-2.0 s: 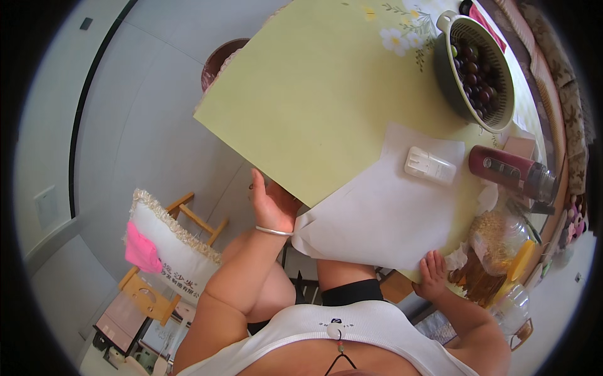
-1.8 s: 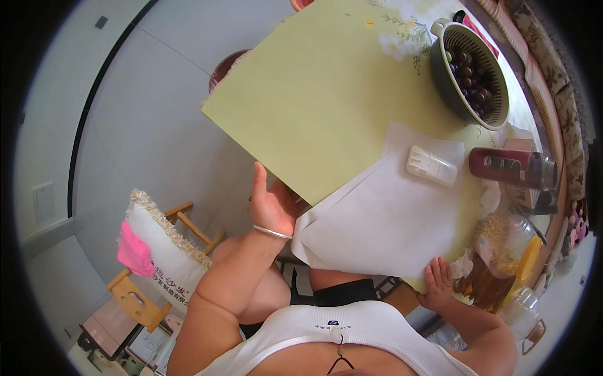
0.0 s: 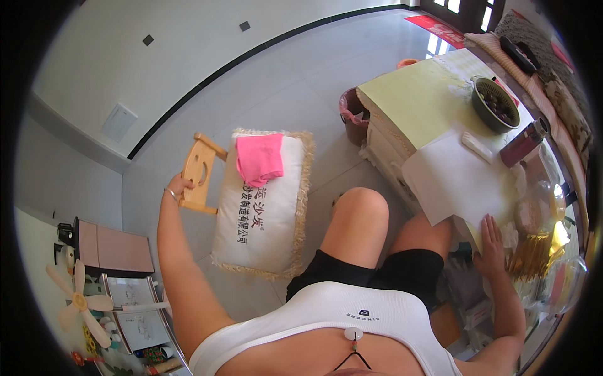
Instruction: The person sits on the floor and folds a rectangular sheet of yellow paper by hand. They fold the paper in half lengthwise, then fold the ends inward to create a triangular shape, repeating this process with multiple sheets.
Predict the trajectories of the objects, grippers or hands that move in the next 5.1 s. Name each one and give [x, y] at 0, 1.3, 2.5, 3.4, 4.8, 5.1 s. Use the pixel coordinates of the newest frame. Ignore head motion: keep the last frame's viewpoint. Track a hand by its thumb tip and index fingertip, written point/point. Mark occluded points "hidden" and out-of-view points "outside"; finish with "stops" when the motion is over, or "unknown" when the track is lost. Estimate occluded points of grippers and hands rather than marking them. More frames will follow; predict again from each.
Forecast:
small wooden chair with fringed cushion: [236, 193] [259, 161] [270, 156] [237, 144] stops
left hand: [192, 186]/[196, 174] [211, 137]/[205, 149] [314, 180]/[290, 154] [358, 173]/[361, 189] [254, 189]/[269, 172] [278, 194]/[277, 189]

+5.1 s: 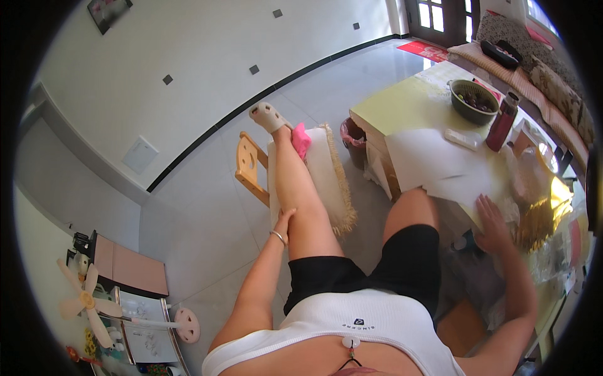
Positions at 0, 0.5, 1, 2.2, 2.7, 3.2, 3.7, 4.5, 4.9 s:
gold foil paper sheet with white back: hidden [375, 208] [379, 226] [375, 209] [391, 127] [449, 169] [460, 178] stops
left hand: [290, 208]/[290, 206] [334, 190]/[326, 174] [385, 250]/[380, 243] [376, 213]/[370, 213] [349, 135]/[356, 125] [429, 184]/[432, 180] [416, 178]/[442, 168] [434, 171]/[429, 170] [435, 171]/[427, 171]
right hand: [478, 233]/[479, 198] [471, 230]/[482, 190] [470, 225]/[478, 202] [472, 225]/[475, 201] [470, 202]/[479, 179] [468, 192]/[467, 160] [474, 208]/[465, 187] [480, 193]/[483, 196] [479, 197]/[484, 202]

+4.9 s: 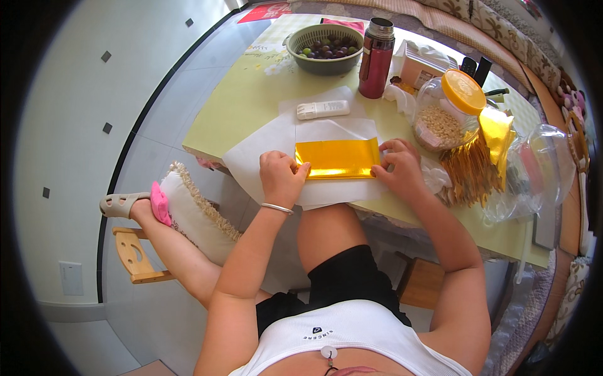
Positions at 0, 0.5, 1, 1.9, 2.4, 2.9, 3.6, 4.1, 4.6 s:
left hand: [305, 167]/[294, 172] [304, 169]/[293, 173] [317, 174]/[335, 166] [302, 191]/[294, 156] [295, 153]/[290, 147] [294, 152]/[295, 146] [297, 149]/[295, 150] [301, 154]/[299, 157] [303, 166]/[295, 168]
right hand: [376, 170]/[385, 172] [376, 171]/[384, 172] [376, 167]/[376, 145] [376, 200]/[379, 166] [370, 157]/[371, 137] [373, 155]/[378, 136] [375, 143]/[374, 147] [381, 155]/[382, 161] [379, 171]/[384, 174]

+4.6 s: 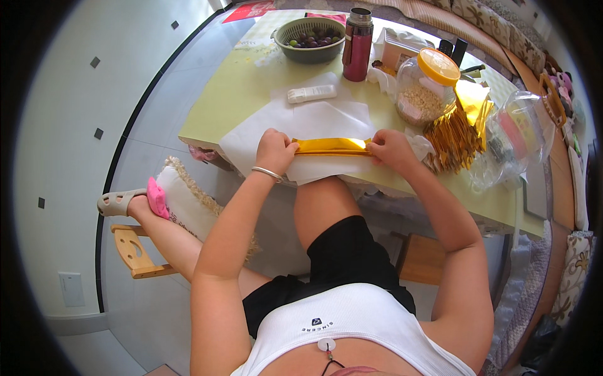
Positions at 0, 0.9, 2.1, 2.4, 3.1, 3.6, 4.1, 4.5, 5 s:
gold foil paper sheet with white back: [332, 147] [335, 150] [332, 151] [336, 149] [345, 136] [326, 163] [328, 150] [334, 148] [331, 143]
left hand: [296, 147]/[288, 149] [306, 152]/[331, 148] [313, 174]/[297, 148] [312, 157]/[311, 152] [313, 140]/[321, 138] [321, 142]/[323, 138] [308, 175]/[310, 164] [305, 155]/[302, 153] [333, 176]/[331, 147]
right hand: [367, 146]/[372, 150] [369, 151]/[373, 146] [362, 180]/[367, 149] [354, 165]/[355, 154] [370, 144]/[378, 108] [363, 175]/[351, 167] [364, 166]/[359, 162] [359, 144]/[364, 145] [354, 138]/[360, 137]

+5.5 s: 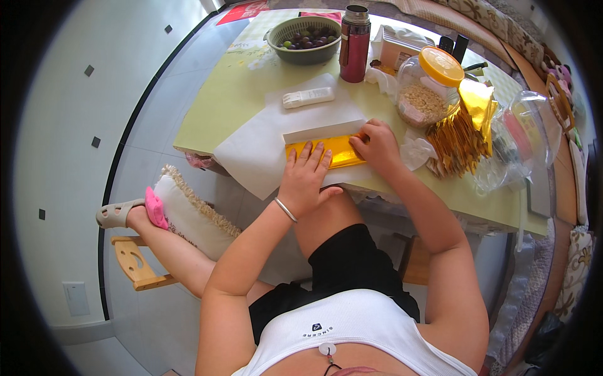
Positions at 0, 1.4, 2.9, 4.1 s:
gold foil paper sheet with white back: [331, 149] [328, 151] [314, 137] [319, 154]
left hand: [340, 189]/[327, 151] [299, 168]/[299, 154] [321, 150]/[314, 155] [295, 172]/[297, 169]
right hand: [353, 140]/[361, 139] [352, 177]/[355, 149] [323, 182]/[323, 145] [356, 181]/[335, 169]

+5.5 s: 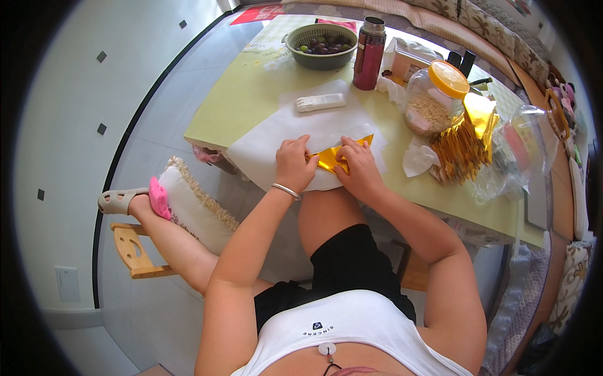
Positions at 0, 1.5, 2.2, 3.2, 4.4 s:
gold foil paper sheet with white back: [332, 157] [347, 161] [340, 164] [341, 165] [327, 145]
left hand: [314, 157]/[308, 137] [331, 162]/[334, 152] [329, 189]/[329, 162] [313, 168]/[317, 160] [294, 159]/[291, 148]
right hand: [338, 166]/[339, 158] [358, 155]/[344, 143] [357, 159]/[348, 142] [369, 170]/[357, 148] [366, 147]/[364, 140]

